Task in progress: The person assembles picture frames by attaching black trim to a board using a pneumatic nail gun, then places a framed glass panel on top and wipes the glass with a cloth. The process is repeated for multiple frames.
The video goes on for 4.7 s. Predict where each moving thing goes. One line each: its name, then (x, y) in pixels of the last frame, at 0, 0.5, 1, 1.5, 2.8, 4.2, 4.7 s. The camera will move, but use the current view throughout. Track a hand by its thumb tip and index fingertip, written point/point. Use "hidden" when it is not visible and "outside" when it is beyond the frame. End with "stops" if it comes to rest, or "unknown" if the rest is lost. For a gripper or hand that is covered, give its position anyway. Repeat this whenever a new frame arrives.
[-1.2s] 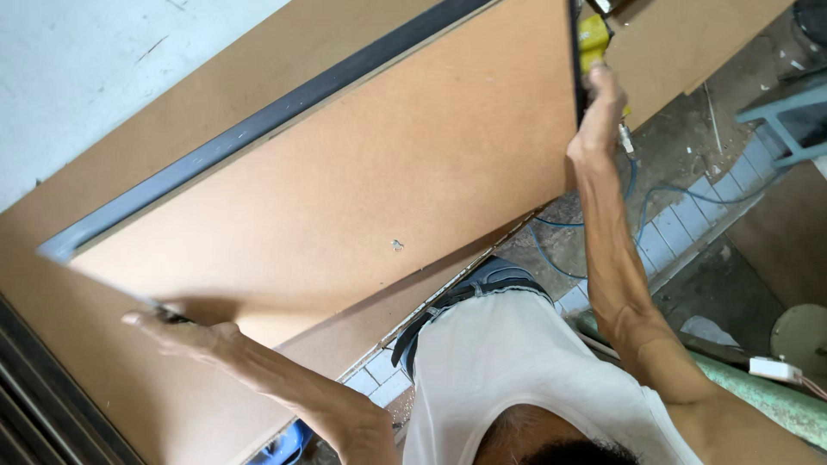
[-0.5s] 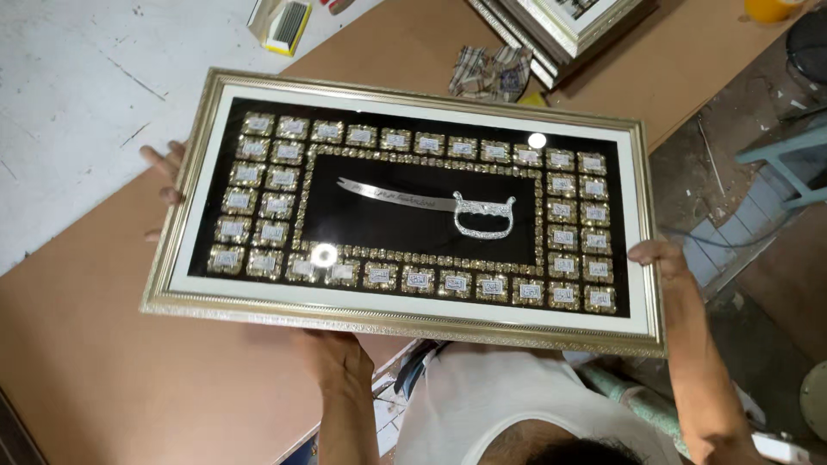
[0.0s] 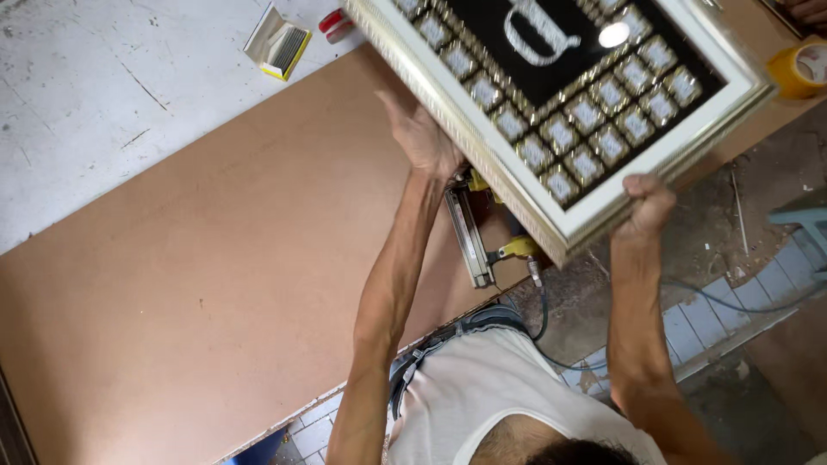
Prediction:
gold framed sword picture: (556, 58) outside (600, 1) hidden hidden hidden hidden
empty picture frame with glass panel: hidden hidden hidden outside outside (175, 290) (227, 296)
left hand: (375, 96)/(440, 65) (389, 179)/(427, 165) (363, 284)/(391, 260) (228, 340)/(235, 328) outside (20, 351)/(51, 355) (98, 351)/(112, 361)
right hand: (641, 183)/(642, 184) (612, 25)/(621, 21) (630, 35)/(631, 41) (414, 190)/(416, 173) outside (347, 165)/(365, 161) (369, 190)/(376, 194)

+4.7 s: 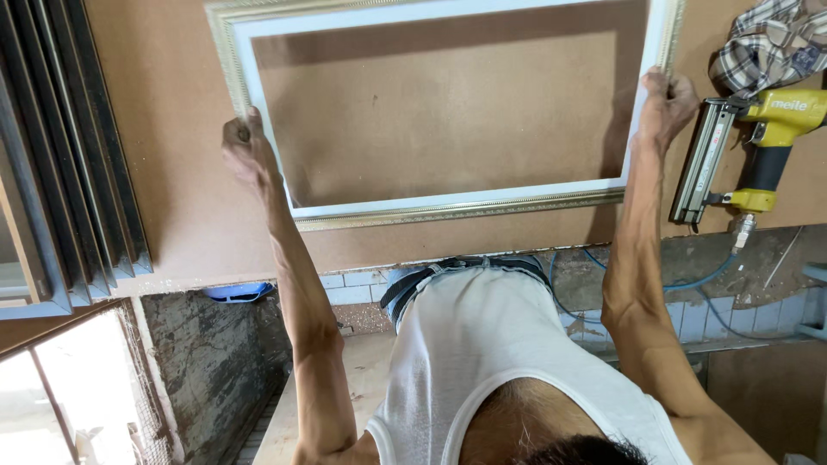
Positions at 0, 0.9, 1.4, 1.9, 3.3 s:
empty picture frame with glass panel: (448, 106) (463, 150) (428, 136) (427, 143) (416, 151)
plaid cloth: (775, 46) hidden hidden (663, 109) (432, 175)
left hand: (247, 97)/(252, 118) (225, 266)/(216, 244) (256, 190)/(243, 183) (273, 142)/(248, 126) (276, 142)/(243, 126)
right hand: (659, 57)/(659, 66) (768, 215)/(706, 169) unknown

